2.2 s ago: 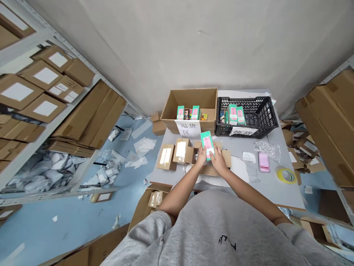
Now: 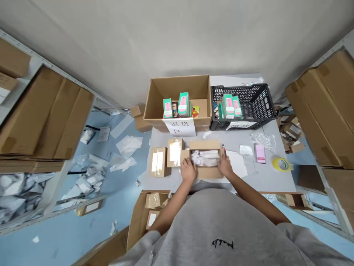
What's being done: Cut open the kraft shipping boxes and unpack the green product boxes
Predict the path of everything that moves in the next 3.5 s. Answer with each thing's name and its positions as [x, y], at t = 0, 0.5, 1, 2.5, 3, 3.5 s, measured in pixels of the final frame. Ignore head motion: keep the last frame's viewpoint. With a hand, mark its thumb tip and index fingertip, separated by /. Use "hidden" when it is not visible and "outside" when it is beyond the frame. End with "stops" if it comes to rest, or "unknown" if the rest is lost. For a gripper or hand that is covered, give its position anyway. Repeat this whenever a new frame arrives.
open kraft box with paper stuffing: [205, 159] [209, 158] [272, 151] hidden hidden hidden
taped kraft box with white label: [175, 153] [175, 153] [175, 153] [191, 152] [195, 158] [196, 156]
red and black utility knife: hidden hidden [230, 160] [224, 153] [210, 155] [191, 158]
left hand: [193, 165]/[190, 158] [191, 160]/[190, 154] [250, 141]/[249, 138] [185, 166]/[181, 148] [193, 160]/[181, 152] [191, 159]/[183, 152]
right hand: [219, 162]/[222, 155] [225, 161]/[224, 157] [285, 163]/[293, 162] [224, 160]/[227, 156] [210, 158]/[209, 154] [190, 158]/[190, 157]

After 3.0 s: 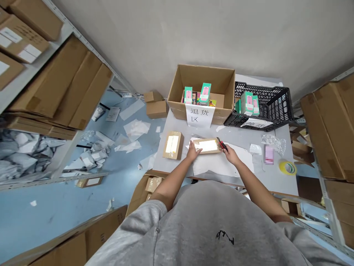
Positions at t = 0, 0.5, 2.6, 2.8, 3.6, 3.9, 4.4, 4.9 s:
red and black utility knife: [223, 146] [204, 145] [212, 145] [215, 144] [232, 146] [232, 146] [222, 153] [220, 154]
right hand: [222, 148]/[220, 145] [202, 146]/[202, 145] [206, 146]/[204, 146] [207, 147]/[207, 145] [226, 146]/[226, 146] [229, 146]/[230, 147] [220, 146]/[220, 149] [218, 147]/[218, 150]

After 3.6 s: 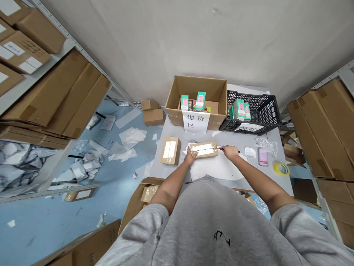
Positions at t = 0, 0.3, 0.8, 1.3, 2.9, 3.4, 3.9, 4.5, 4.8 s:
red and black utility knife: [228, 149] [228, 149] [219, 157] [217, 158] [219, 149] [222, 153] [219, 152] [222, 158] [221, 157]
left hand: [199, 152]/[190, 144] [199, 153]/[195, 142] [214, 149]/[212, 142] [212, 148]/[211, 141] [212, 157]/[211, 150] [213, 156]/[211, 150] [209, 155]/[210, 148] [213, 157]/[211, 150] [212, 157]/[212, 150]
right hand: [222, 149]/[223, 150] [226, 150]/[226, 151] [216, 150]/[216, 153] [215, 151]/[214, 154] [212, 147]/[215, 146] [217, 149]/[219, 149] [216, 147]/[216, 148] [219, 154]/[217, 149] [219, 154]/[217, 149]

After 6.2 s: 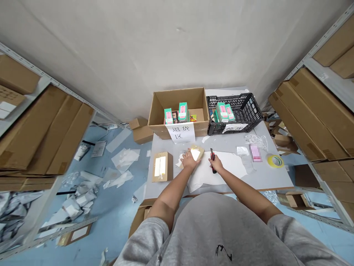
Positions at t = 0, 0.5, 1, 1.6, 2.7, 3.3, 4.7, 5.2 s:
left hand: [200, 158]/[189, 148] [189, 153]/[183, 154] [194, 158]/[189, 152] [202, 156]/[200, 148] [204, 156]/[201, 148] [204, 154]/[202, 148] stops
right hand: [208, 158]/[211, 158] [206, 166]/[213, 161] [210, 154]/[215, 152] [207, 157]/[214, 155] [206, 154]/[212, 155] [210, 154]/[213, 155] [212, 157]/[211, 152] [211, 156]/[211, 152]

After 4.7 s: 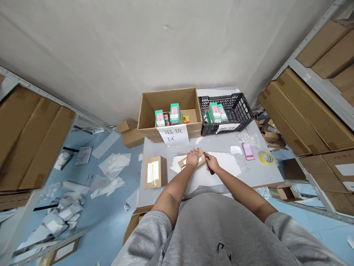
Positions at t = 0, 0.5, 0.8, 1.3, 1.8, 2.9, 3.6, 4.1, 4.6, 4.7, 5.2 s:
left hand: [200, 154]/[199, 148] [200, 155]/[197, 149] [201, 155]/[198, 151] [201, 155]/[198, 152] [201, 155]/[198, 153] [205, 166]/[201, 159] [205, 167]/[202, 160] [204, 168]/[202, 161] [205, 163]/[202, 160] stops

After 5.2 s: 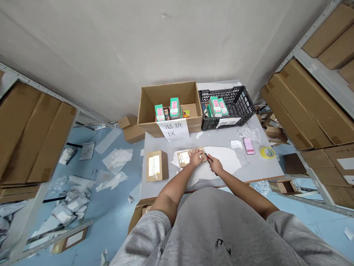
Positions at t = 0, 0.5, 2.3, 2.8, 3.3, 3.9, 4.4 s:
taped kraft box with white label: [191, 157] [193, 156] [196, 163] [195, 155] [200, 152] [202, 149] [196, 152]
left hand: [204, 157]/[204, 156] [200, 164]/[198, 150] [185, 153]/[183, 157] [184, 152]/[188, 154] [190, 156]/[186, 153] [200, 152]/[191, 149] [187, 155]/[185, 152]
right hand: [208, 158]/[208, 155] [213, 158]/[213, 152] [203, 167]/[206, 154] [201, 147]/[205, 148] [209, 144]/[209, 147] [204, 150]/[202, 141] [204, 151]/[207, 145]

